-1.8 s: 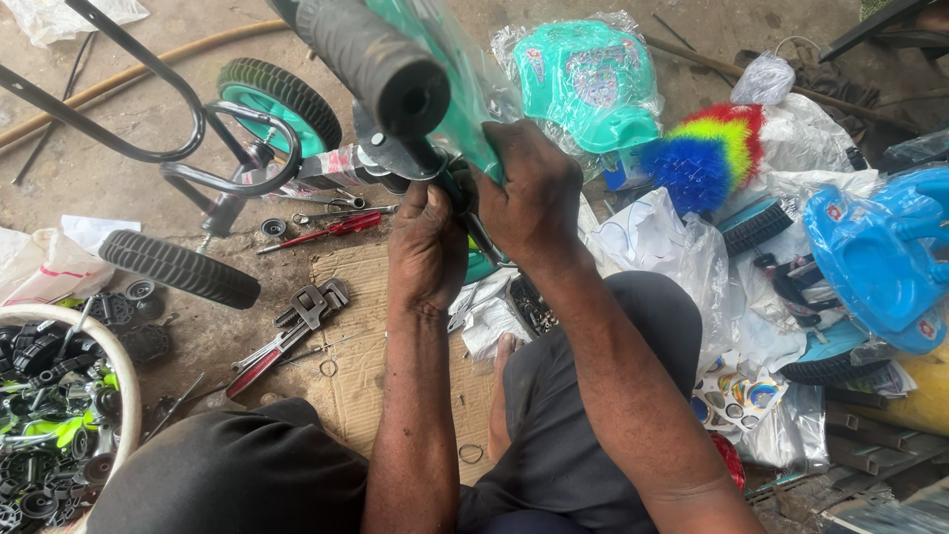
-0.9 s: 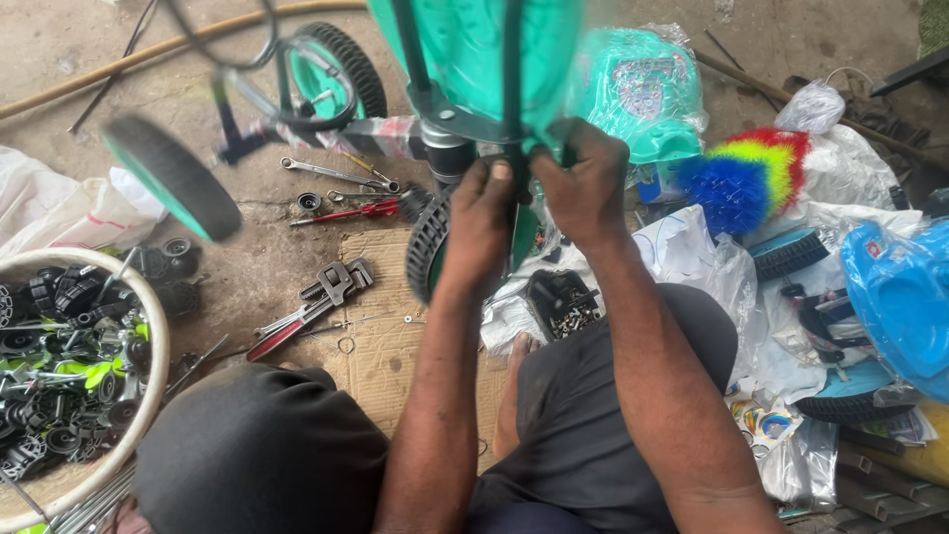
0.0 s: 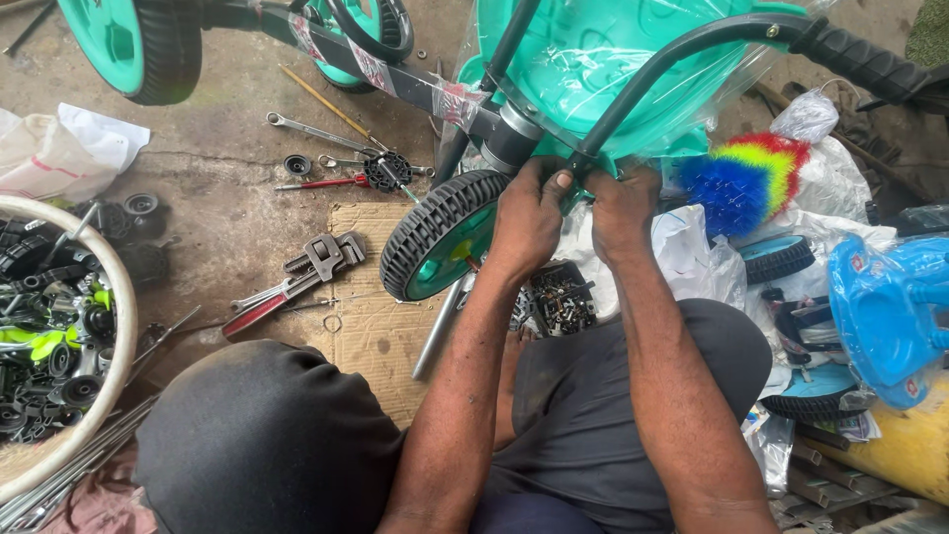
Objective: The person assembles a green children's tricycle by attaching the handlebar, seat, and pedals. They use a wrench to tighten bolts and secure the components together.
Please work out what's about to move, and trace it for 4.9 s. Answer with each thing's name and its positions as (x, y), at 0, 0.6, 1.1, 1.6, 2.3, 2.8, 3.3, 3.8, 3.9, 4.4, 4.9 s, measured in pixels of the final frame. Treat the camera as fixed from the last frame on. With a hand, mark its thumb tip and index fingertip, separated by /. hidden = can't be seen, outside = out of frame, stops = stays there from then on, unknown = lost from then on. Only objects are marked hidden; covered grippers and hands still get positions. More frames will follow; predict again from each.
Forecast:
green children's tricycle: (519, 98) (448, 102) (363, 85) (359, 81) (356, 119) (331, 91) (341, 103) (341, 87) stops
left hand: (565, 170)/(561, 162) (481, 177)/(485, 165) (438, 175)/(443, 162) (428, 179)/(434, 167) (386, 290)/(388, 283) (391, 278)/(381, 272) (378, 202)/(377, 192) (401, 181)/(408, 178) (402, 181)/(409, 179) (412, 185)/(415, 183) (412, 180)/(411, 189)
right hand: (586, 173)/(594, 187) (484, 185)/(494, 180) (437, 178)/(450, 148) (427, 181)/(446, 145) (406, 197)/(439, 150) (404, 200)/(442, 158) (405, 203)/(443, 146) (424, 188)/(434, 155) stops

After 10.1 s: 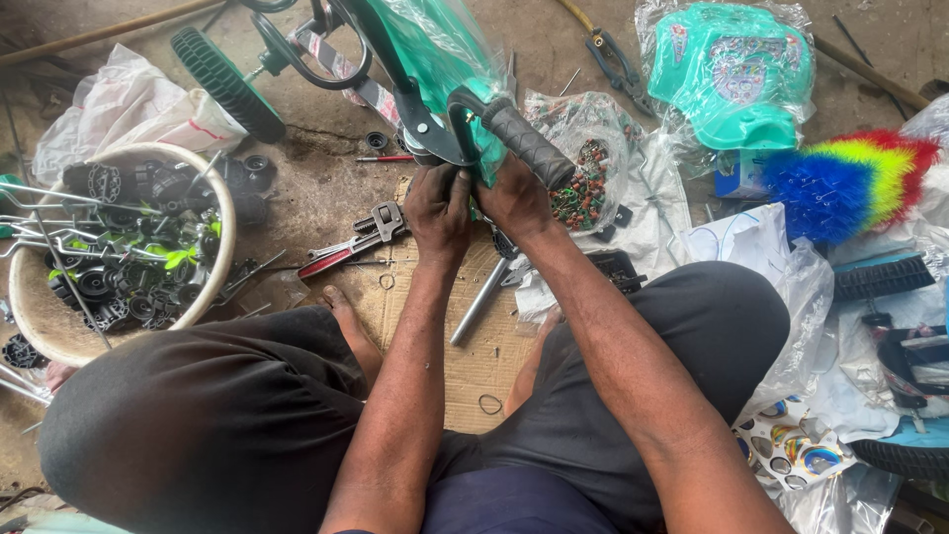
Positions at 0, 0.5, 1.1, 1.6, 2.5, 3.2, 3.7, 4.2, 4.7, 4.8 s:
left hand: (464, 173)/(460, 173) (464, 173)/(460, 171) (464, 174)/(459, 172) (458, 169)/(458, 174) (453, 171)/(457, 182) (457, 178)/(455, 171) (459, 180)/(455, 177) (463, 180)/(462, 182) (459, 194)/(459, 186) (441, 180)/(445, 170)
right hand: (471, 170)/(483, 147) (470, 173)/(480, 152) (469, 171)/(478, 152) (467, 182)/(487, 157) (473, 188)/(482, 173) (471, 187)/(484, 164) (469, 185)/(480, 169) (475, 186)/(482, 173) (464, 188)/(484, 159) (464, 187)/(484, 160)

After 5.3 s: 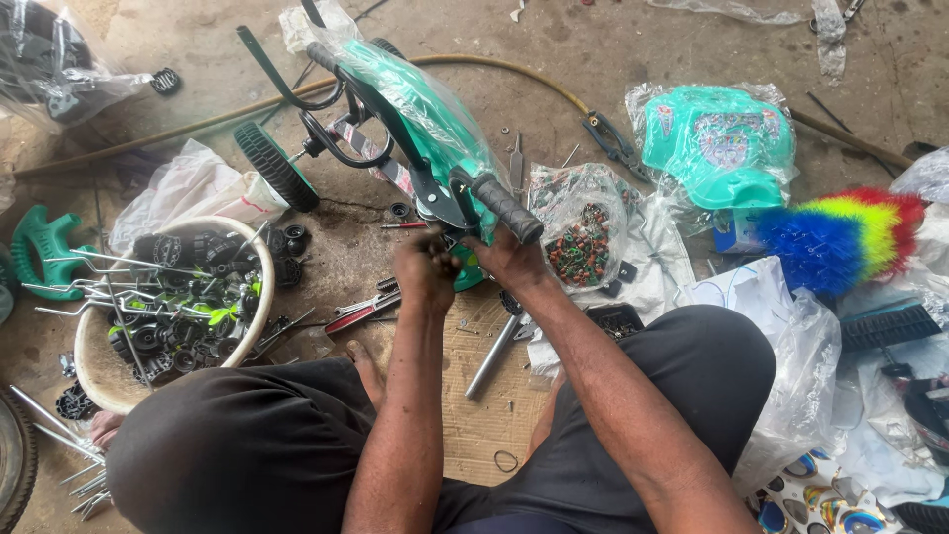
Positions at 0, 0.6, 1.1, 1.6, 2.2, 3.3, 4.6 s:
green children's tricycle: (415, 156) (405, 169) (407, 158) (401, 158) (397, 186) (375, 170) (375, 170)
left hand: (435, 228)/(430, 243) (357, 113)/(371, 128) (526, 239)/(449, 193) (399, 291)/(380, 211) (229, 185)/(184, 152) (459, 303)/(448, 297) (498, 286)/(497, 297)
right hand: (465, 243)/(487, 210) (479, 270)/(481, 223) (501, 201)/(508, 177) (513, 196)/(525, 178) (515, 221)/(512, 217) (442, 343)/(435, 322) (507, 291)/(504, 277)

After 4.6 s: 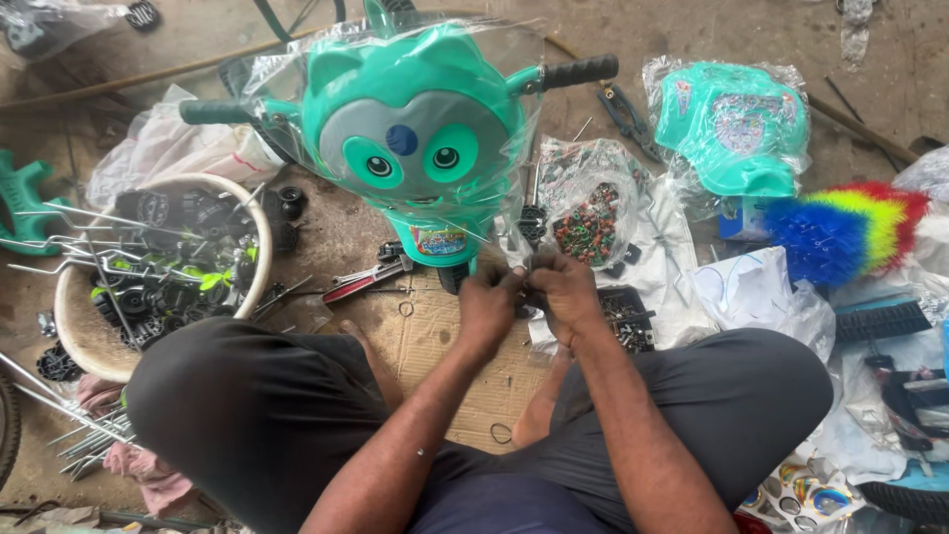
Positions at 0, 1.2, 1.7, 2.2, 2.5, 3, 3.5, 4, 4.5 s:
small metal bolt: hidden hidden (497, 249) (500, 245) (493, 238) (480, 227) hidden hidden hidden
left hand: (520, 269)/(518, 280) (474, 252)/(476, 244) (490, 246)/(490, 234) (483, 248)/(490, 238) (464, 240)/(475, 229) (473, 218)/(466, 224) (467, 222)/(464, 224) (473, 204)/(484, 210) (472, 203)/(469, 204)
right hand: (528, 274)/(525, 260) (504, 276)/(508, 275) (507, 260)/(502, 255) (492, 252)/(496, 238) (479, 247)/(482, 229) (485, 233)/(488, 227) (479, 221)/(482, 218) (487, 220)/(484, 210) (535, 47)/(552, 44)

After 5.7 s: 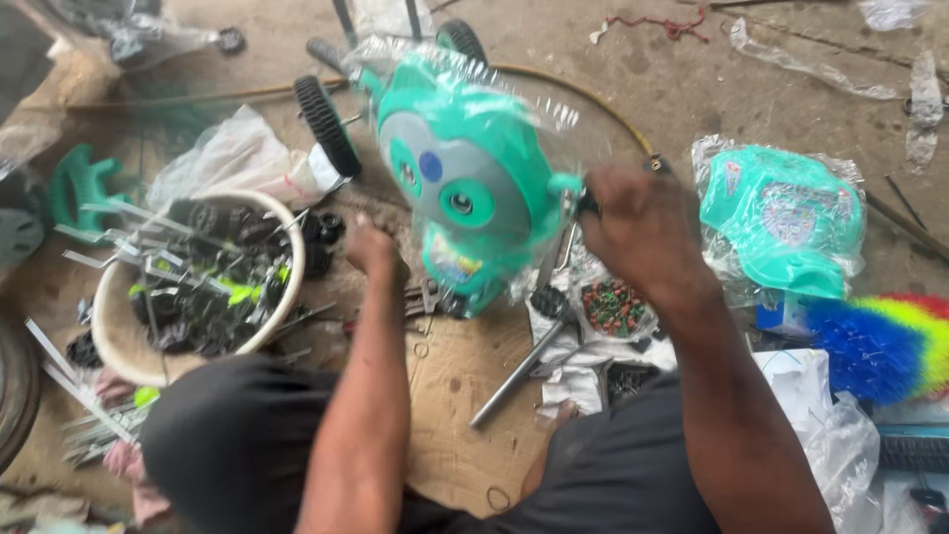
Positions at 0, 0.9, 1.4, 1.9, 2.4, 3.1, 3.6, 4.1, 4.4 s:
green children's tricycle: (445, 166) (449, 168) (444, 179) (420, 192) (419, 176) (422, 173) (418, 173) (417, 183) (423, 186)
small metal bolt: hidden (357, 127) (392, 232) hidden hidden hidden hidden hidden hidden
left hand: (361, 215)/(380, 224) (335, 124)/(356, 141) (380, 241)/(393, 239) (336, 246)/(356, 251) (349, 246)/(362, 244) (352, 243)/(358, 241) (360, 244)/(361, 243) (364, 242)/(365, 234) (359, 242)/(367, 242)
right hand: (587, 202)/(598, 196) (515, 254)/(536, 232) (440, 185)/(462, 133) (417, 263)/(417, 243) (372, 252)/(388, 235) (381, 262)/(394, 240) (381, 261)/(394, 234) (379, 269)/(391, 238) (373, 267)/(379, 237)

